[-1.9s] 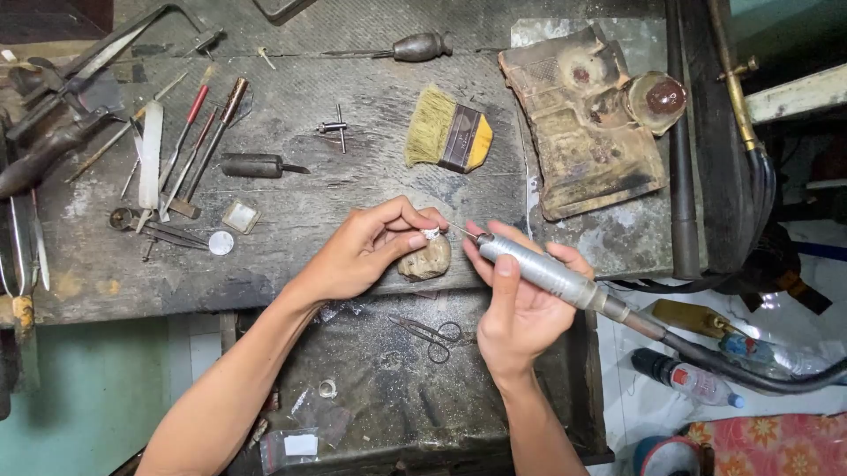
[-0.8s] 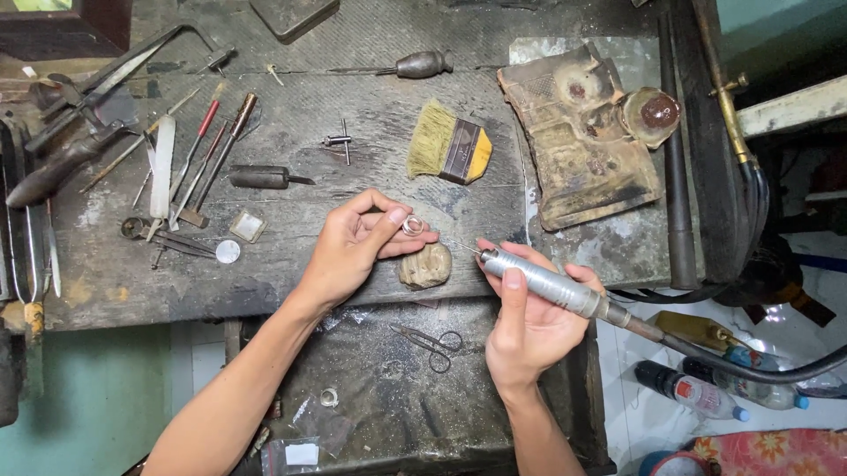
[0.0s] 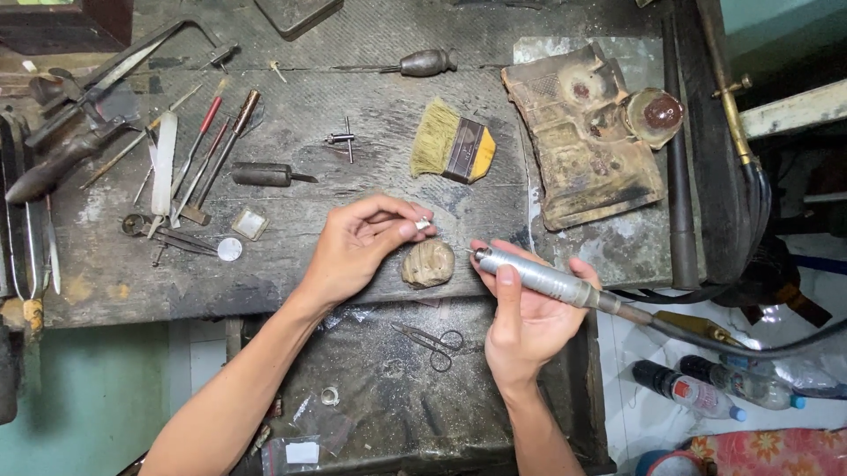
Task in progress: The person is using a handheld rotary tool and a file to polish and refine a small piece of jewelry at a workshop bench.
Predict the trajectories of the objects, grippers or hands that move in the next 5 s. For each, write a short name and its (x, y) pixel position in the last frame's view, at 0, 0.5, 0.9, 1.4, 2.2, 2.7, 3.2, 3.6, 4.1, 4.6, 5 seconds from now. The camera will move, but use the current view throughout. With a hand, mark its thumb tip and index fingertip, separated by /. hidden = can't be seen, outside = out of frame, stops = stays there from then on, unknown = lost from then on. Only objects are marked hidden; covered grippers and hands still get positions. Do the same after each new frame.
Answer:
silver rotary tool handpiece: (540, 278) (535, 286) (527, 285) (518, 280) (517, 280) (517, 278) (534, 285) (560, 263) (551, 259) stops
small silver ring: (422, 225) (431, 241) (432, 241) (433, 243) (433, 243) (434, 243) (433, 243) (434, 241) (422, 229) (408, 220) (407, 217)
left hand: (415, 228)/(419, 215) (427, 253)/(435, 236) (430, 253)/(433, 242) (429, 252)/(430, 247) (431, 253)/(432, 249) (431, 253)/(432, 248) (431, 254)/(430, 249) (427, 253)/(436, 241) (419, 240)/(426, 212) (399, 213)/(407, 201) (396, 210)/(402, 193)
right hand: (501, 266)/(566, 257) (509, 275)/(564, 278) (493, 271)/(548, 278) (474, 268)/(513, 258) (469, 266)/(501, 255) (469, 266)/(501, 253) (482, 271)/(519, 256) (533, 258)/(565, 245) (525, 254)/(561, 242) stops

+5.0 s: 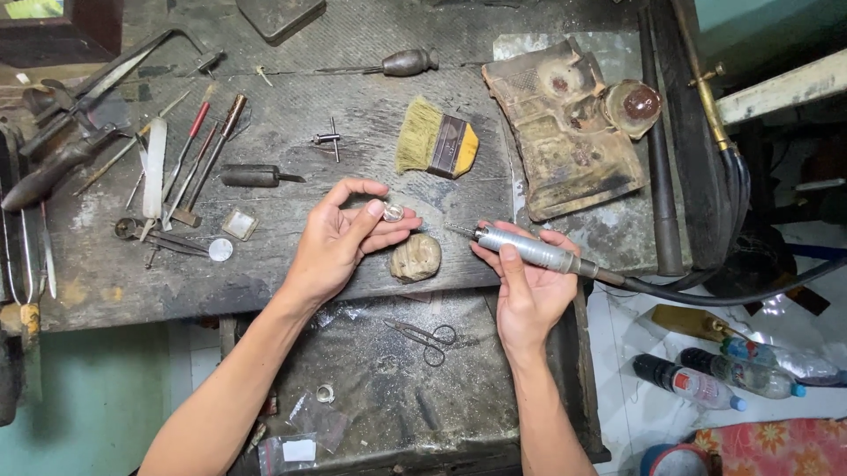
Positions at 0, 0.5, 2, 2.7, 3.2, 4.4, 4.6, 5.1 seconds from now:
silver rotary tool handpiece: (531, 251) (528, 259) (513, 273) (506, 269) (504, 272) (501, 275) (502, 274) (546, 269)
small silver ring: (392, 212) (417, 234) stops
left hand: (380, 205)/(387, 188) (415, 250)/(421, 221) (411, 244)/(422, 232) stops
right hand: (506, 246)/(543, 232) (514, 256)/(540, 241) (495, 264)/(542, 264) (471, 256)/(486, 242) (458, 257)/(476, 238) (452, 256)/(471, 241) (452, 255)/(469, 240) (506, 258)/(578, 239)

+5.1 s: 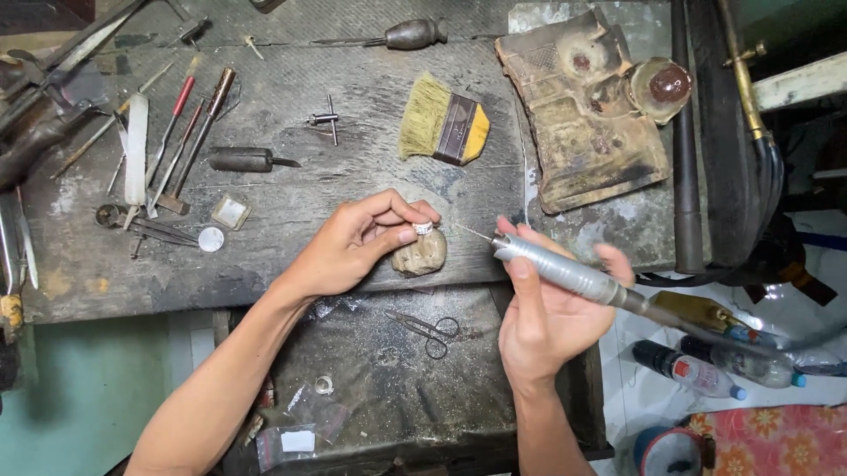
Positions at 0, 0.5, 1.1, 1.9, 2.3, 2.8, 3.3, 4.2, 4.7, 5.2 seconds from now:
silver rotary tool handpiece: (560, 270) (530, 278) (516, 272) (513, 273) (511, 270) (509, 269) (509, 269) (511, 268) (554, 281) (561, 275)
right hand: (517, 257)/(598, 239) (507, 269)/(542, 265) (488, 264)/(524, 260) (477, 265)/(512, 254) (469, 262)/(504, 248) (464, 259)/(497, 247) (463, 259)/(496, 247) (462, 255)/(493, 244) (510, 269)/(545, 255) (530, 273)/(561, 258)

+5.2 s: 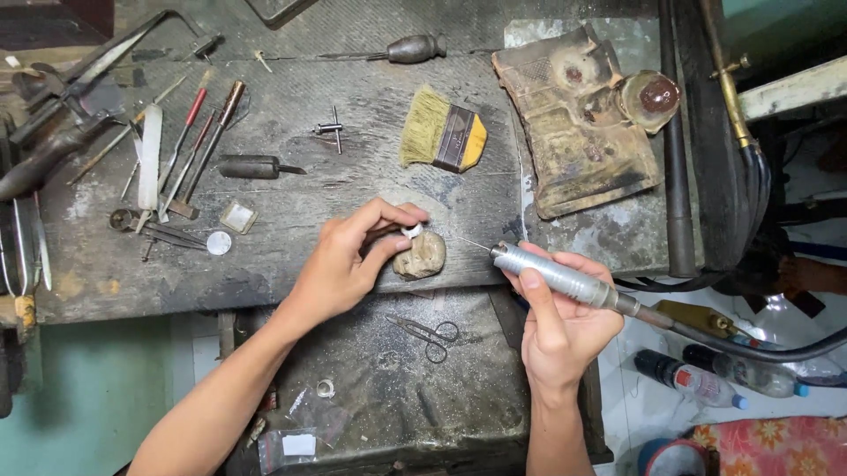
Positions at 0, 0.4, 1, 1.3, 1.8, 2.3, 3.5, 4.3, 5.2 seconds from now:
silver rotary tool handpiece: (556, 276) (560, 280) (552, 280) (534, 284) (483, 302) (499, 296) (526, 284) (520, 277) (513, 278)
small silver ring: (412, 230) (398, 233) (378, 237) (378, 237) (378, 237) (378, 237) (428, 231) stops
white wax stick: (151, 157) (151, 157) (151, 157) (154, 157) (386, 274) (166, 151) (154, 150) stops
left hand: (406, 238)/(411, 226) (378, 272)/(391, 248) (226, 209)/(212, 197) (151, 184)/(154, 193) (365, 310)/(376, 294) (167, 182)/(162, 174) (421, 243)/(431, 229) (423, 241)/(423, 241) (425, 241)/(428, 238)
right hand: (526, 274)/(556, 260) (532, 280)/(562, 264) (527, 287)/(553, 265) (507, 291)/(533, 265) (462, 311)/(484, 288) (477, 307)/(500, 280) (504, 279)/(541, 273) (490, 270)/(530, 266) (468, 263)/(502, 253)

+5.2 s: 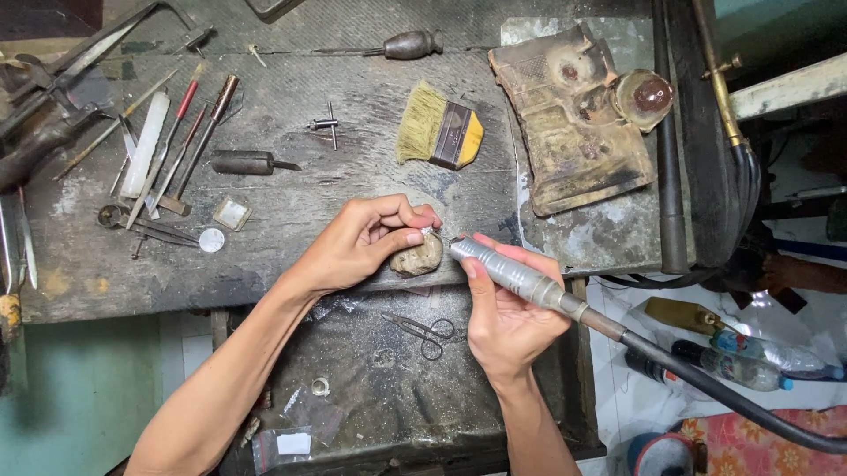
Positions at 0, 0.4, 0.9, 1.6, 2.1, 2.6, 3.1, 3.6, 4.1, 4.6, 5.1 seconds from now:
silver rotary tool handpiece: (510, 274) (511, 269) (541, 283) (537, 279) (535, 279) (528, 275) (522, 277) (517, 275) (518, 274) (520, 266) (519, 276)
small silver ring: (426, 231) (426, 232) (424, 228) (411, 210) (397, 201) (421, 229) stops
left hand: (422, 237)/(425, 234) (421, 236)/(426, 233) (415, 232)/(429, 225) (402, 214)/(411, 201) (386, 197)/(398, 191) (414, 234)/(426, 214) (414, 236)/(424, 227) (413, 232)/(424, 223) stops
right hand: (464, 259)/(498, 249) (462, 256)/(496, 243) (504, 268)/(534, 255) (509, 272)/(555, 267) (508, 272)/(553, 264) (515, 275)/(546, 262) (505, 274)/(541, 268) (502, 271)/(538, 265) (504, 270)/(543, 269) (515, 257)/(547, 253) (490, 259)/(556, 262)

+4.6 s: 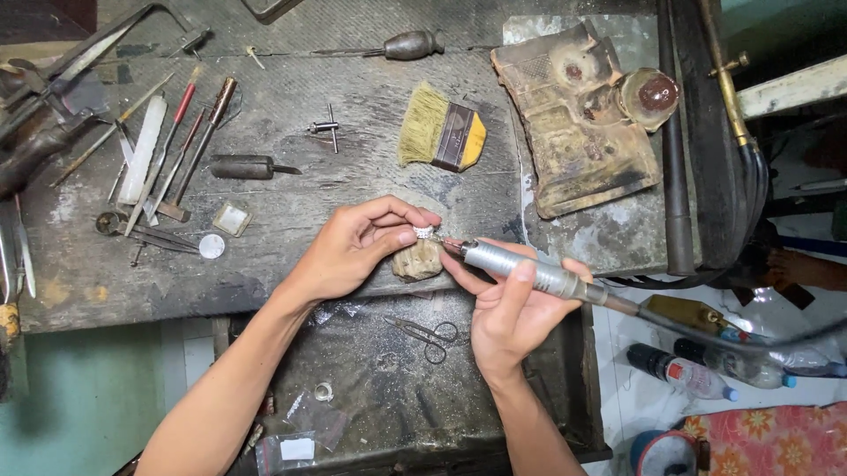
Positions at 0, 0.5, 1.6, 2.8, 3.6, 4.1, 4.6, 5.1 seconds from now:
right hand: (521, 262)/(553, 258) (495, 264)/(563, 267) stops

